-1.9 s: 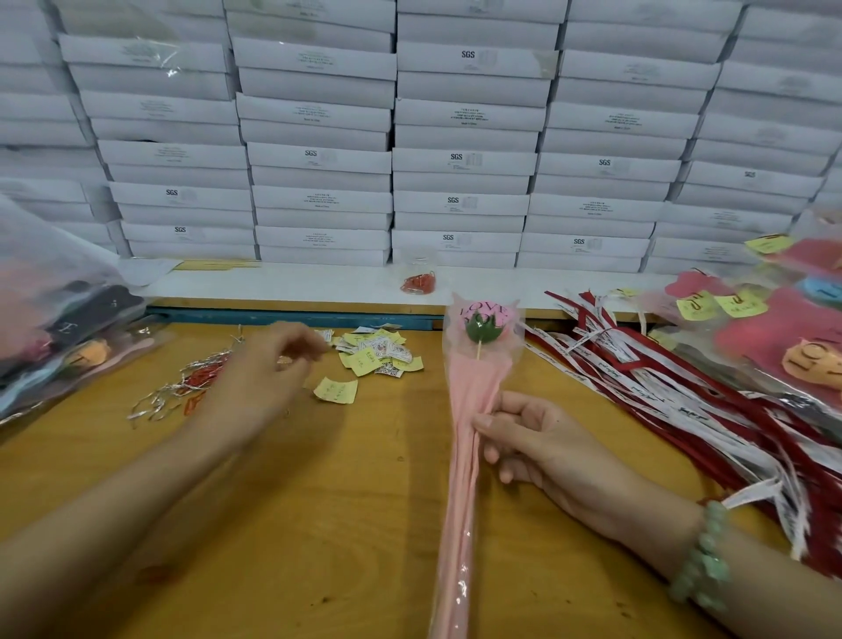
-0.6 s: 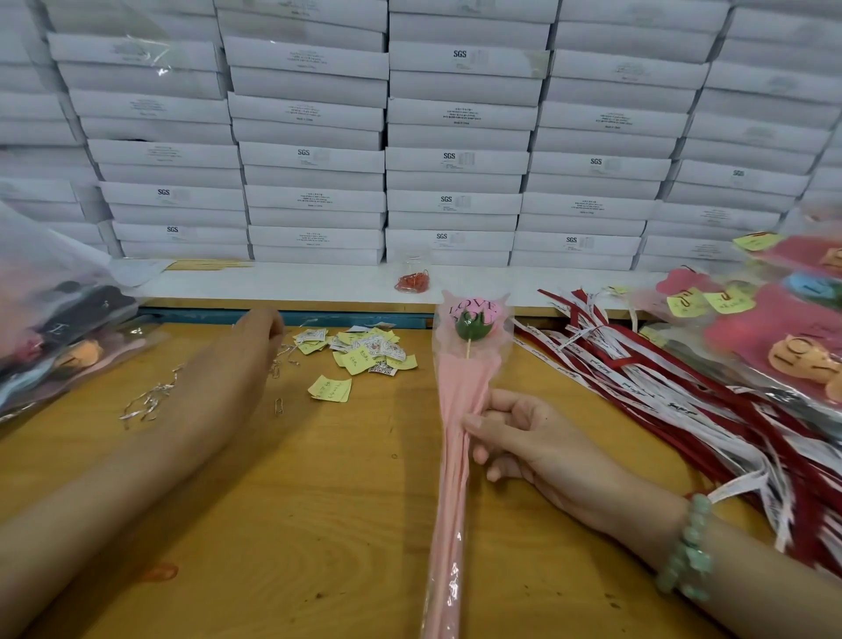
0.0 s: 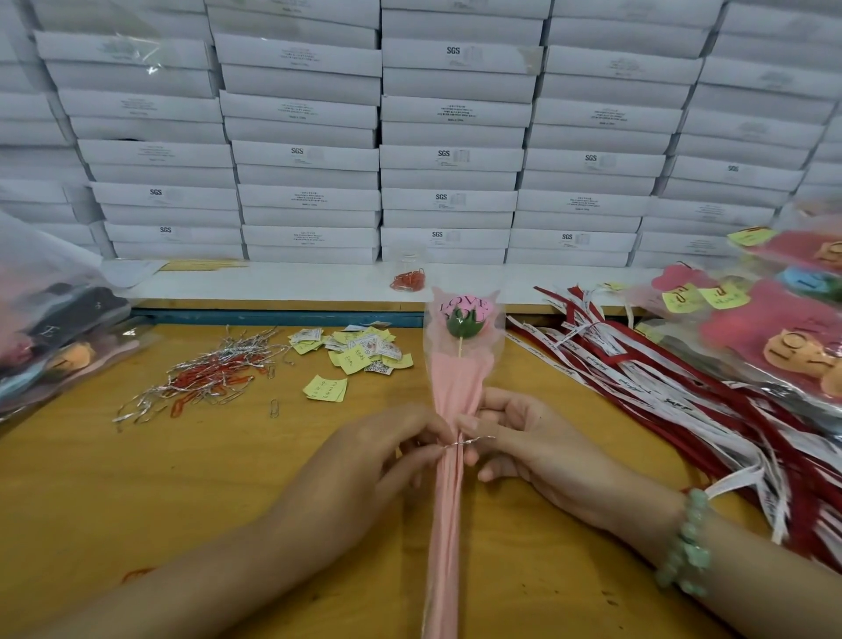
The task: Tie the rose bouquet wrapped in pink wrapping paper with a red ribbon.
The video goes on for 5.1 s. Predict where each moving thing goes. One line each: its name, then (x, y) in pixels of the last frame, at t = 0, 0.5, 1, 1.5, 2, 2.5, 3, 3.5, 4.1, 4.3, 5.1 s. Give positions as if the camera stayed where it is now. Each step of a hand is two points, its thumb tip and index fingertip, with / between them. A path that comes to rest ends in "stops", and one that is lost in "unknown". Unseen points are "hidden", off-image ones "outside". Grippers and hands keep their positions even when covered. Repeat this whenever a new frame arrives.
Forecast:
rose bouquet in pink wrapping: (453, 432) (448, 429) (437, 431) (444, 434) (446, 438) (441, 438) (397, 414) (410, 422) (416, 422) (420, 424) (429, 431)
silver twist tie: (463, 441) (446, 423) hidden hidden hidden hidden (409, 441) (431, 467) (484, 373) (439, 414) (431, 422)
left hand: (449, 455)/(462, 449) (428, 421)/(444, 415) (416, 435)/(432, 443) (438, 449)/(446, 463) (445, 452)/(451, 455) (454, 455)/(451, 444) (398, 415)/(403, 393) (418, 442)/(418, 406) (423, 440)/(427, 404) (427, 439)/(430, 401) (425, 452)/(433, 416)
right hand: (455, 421)/(437, 418) (460, 425)/(436, 410) (462, 427)/(441, 418) (464, 425)/(446, 413) (455, 445)/(439, 437) (448, 444)/(441, 431) (433, 455)/(410, 420) (438, 452)/(437, 450) (481, 385)/(477, 394) (439, 421)/(439, 425) (439, 452)/(413, 412)

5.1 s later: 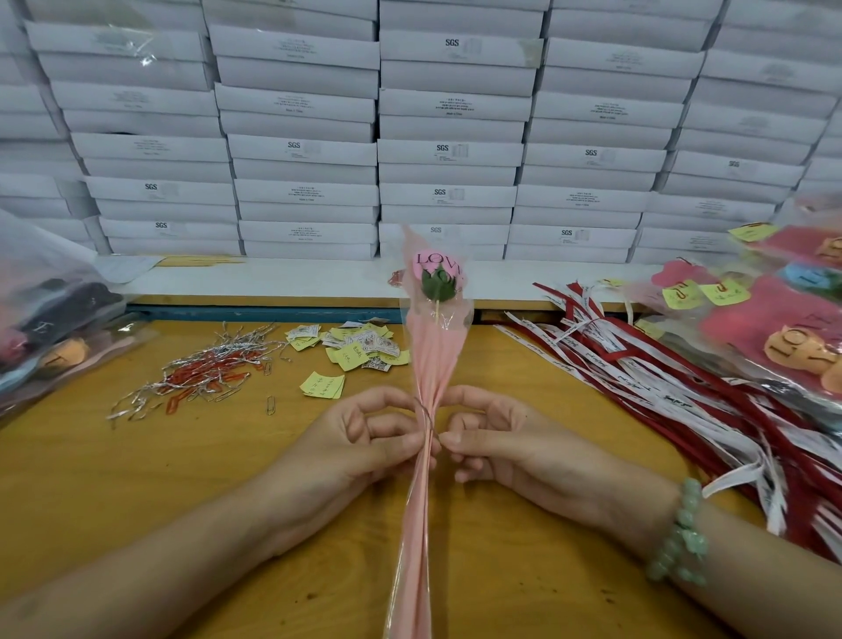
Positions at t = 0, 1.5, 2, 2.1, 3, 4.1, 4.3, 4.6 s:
left hand: (423, 450)/(430, 413) (420, 446)/(410, 403) (417, 445)/(408, 419) (417, 446)/(408, 415) (421, 448)/(416, 380) (432, 450)/(419, 422) (434, 442)/(424, 421) (428, 440)/(406, 394)
right hand: (437, 450)/(411, 409) (443, 418)/(447, 419) (453, 416)/(441, 408) (458, 415)/(444, 407) (442, 425)/(434, 426) (440, 440)/(420, 419) (441, 439)/(423, 413) (442, 437)/(426, 415)

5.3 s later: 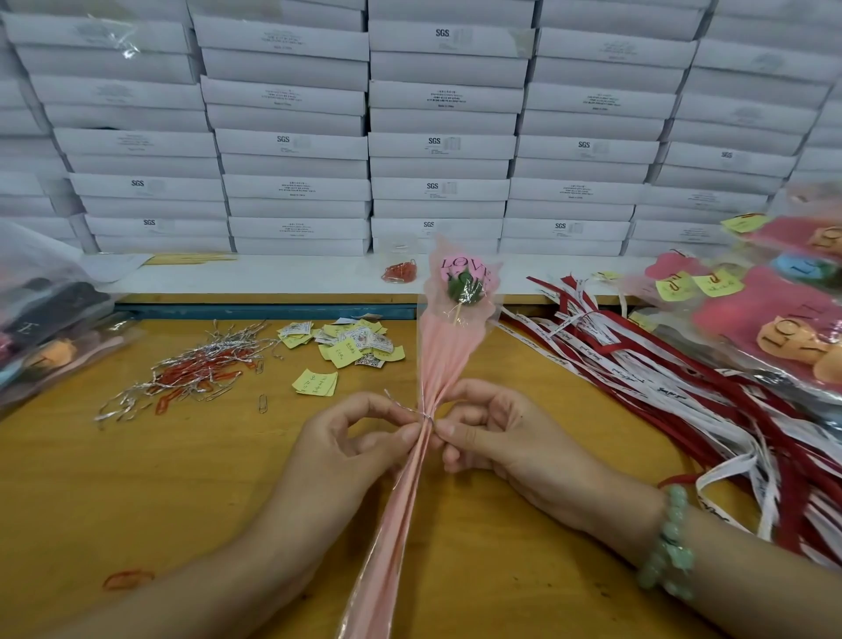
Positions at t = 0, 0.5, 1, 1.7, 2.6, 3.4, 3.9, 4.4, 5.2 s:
silver twist tie: (422, 415) (424, 416) (425, 420) (417, 423) (426, 437) (430, 425) (434, 424) (421, 419) (436, 408)
left hand: (426, 437)/(422, 421) (424, 435)/(409, 407) (419, 434)/(440, 428) (424, 435)/(440, 430) (424, 437)/(442, 430) (434, 434)/(447, 429) (434, 439)/(451, 434) (421, 424)/(435, 417) (431, 436)/(449, 412)
right hand: (434, 432)/(425, 410) (433, 431)/(424, 408) (435, 432)/(424, 410) (422, 425)/(422, 457) (420, 469)/(431, 461) (437, 433)/(451, 447) (429, 431)/(439, 448) (422, 445)/(431, 435) (437, 429)/(433, 438)

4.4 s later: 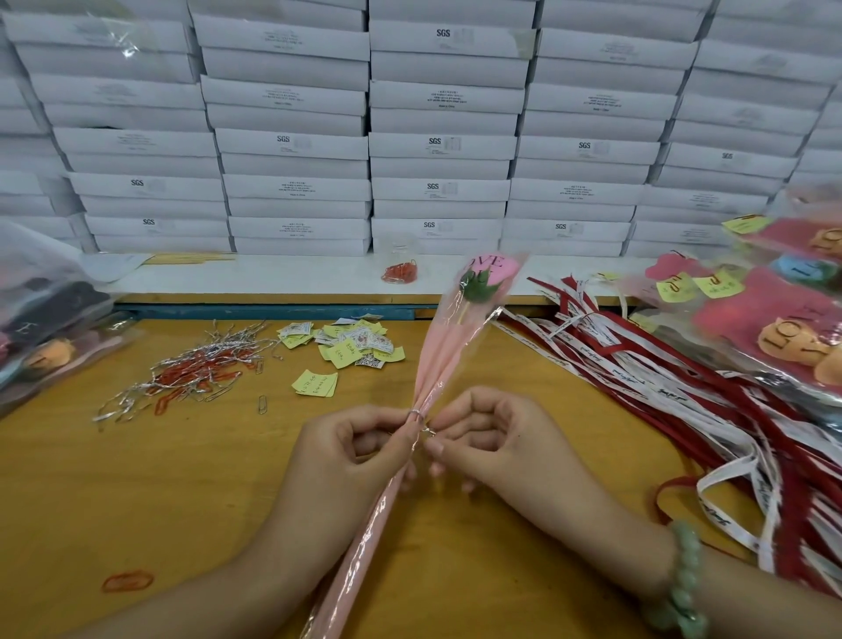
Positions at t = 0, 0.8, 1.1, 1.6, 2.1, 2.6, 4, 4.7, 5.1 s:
rose bouquet in pink wrapping: (416, 419) (433, 418) (440, 418) (439, 418) (438, 418) (439, 418) (443, 432) (445, 443) (443, 436)
silver twist tie: (421, 420) (436, 410) (442, 413) (440, 414) (441, 414) (441, 414) (447, 429) (449, 448) (447, 438)
red ribbon: hidden hidden hidden hidden hidden (654, 316) (488, 388) (453, 481) (447, 479)
left hand: (421, 425)/(435, 418) (431, 438)/(450, 413) (429, 445)/(446, 410) (430, 442)/(443, 408) (430, 443)/(445, 410) (430, 442)/(445, 409) (455, 448)/(437, 431) (447, 495)/(444, 467) (459, 481)/(460, 447)
right hand: (422, 446)/(431, 436) (437, 430)/(433, 439) (479, 403)/(474, 422) (656, 344)/(647, 349) (650, 331)/(639, 331) (673, 323)/(658, 306) (449, 460)/(463, 441) (449, 454)/(468, 438) (443, 455)/(471, 439)

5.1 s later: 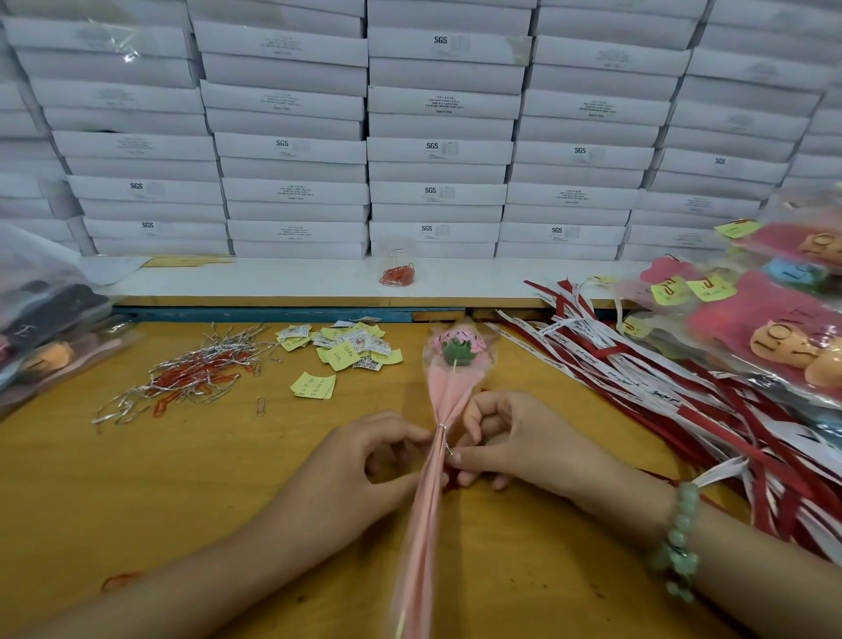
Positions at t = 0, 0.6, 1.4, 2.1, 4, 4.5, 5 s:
rose bouquet in pink wrapping: (439, 437) (432, 447) (431, 458) (431, 458) (431, 458) (431, 458) (421, 453)
silver twist tie: (443, 439) (436, 450) (438, 469) (438, 469) (438, 469) (438, 469) (431, 465)
red ribbon: (443, 480) (438, 472) (477, 437) (458, 463) (434, 434) (442, 444) (448, 445)
left hand: (456, 481)/(456, 448) (415, 453)/(433, 454) (364, 357)/(379, 341) (363, 352)/(398, 276) (429, 398)/(448, 354) (423, 441)/(413, 424) (425, 442)/(439, 410)
right hand: (440, 456)/(468, 440) (436, 461)/(459, 444) (493, 378)/(511, 412) (499, 381)/(474, 411) (435, 399)/(417, 412) (477, 358)/(459, 364) (486, 318)/(467, 389)

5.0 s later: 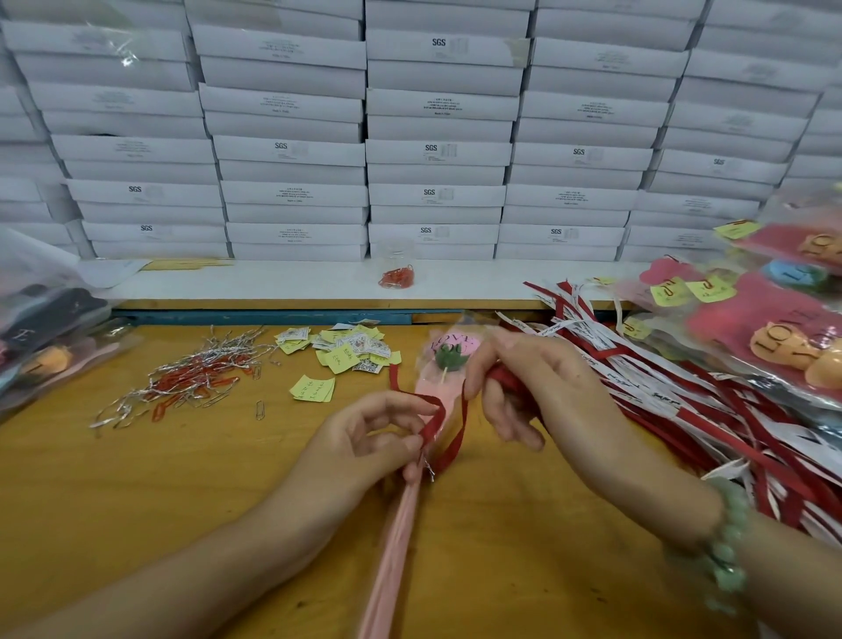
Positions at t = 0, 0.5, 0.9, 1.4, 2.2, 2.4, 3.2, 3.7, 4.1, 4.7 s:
rose bouquet in pink wrapping: (421, 457) (419, 469) (419, 469) (417, 457) (427, 474) (444, 474) stops
silver twist tie: (430, 470) (430, 472) (429, 474) (429, 476) (438, 495) (454, 491) stops
red ribbon: (447, 449) (426, 443) (423, 446) (423, 440) (437, 456) (441, 454) (452, 440) (451, 448) (443, 465) (437, 466)
left hand: (425, 446)/(439, 413) (462, 482)/(474, 488) (417, 434)/(433, 428) (411, 429)/(429, 421) (438, 465)/(443, 444) (435, 465)/(440, 441) (430, 464)/(434, 444) (423, 461)/(427, 440) (395, 447)/(414, 454) (384, 421)/(375, 417)
right hand: (485, 322)/(466, 392) (469, 360)/(419, 324) (429, 446)/(431, 442) (437, 445)/(428, 444) (435, 455)/(430, 439) (440, 456)/(426, 451) (458, 400)/(452, 393) (479, 419)/(486, 425) (519, 437)/(515, 432) (458, 455)/(471, 445)

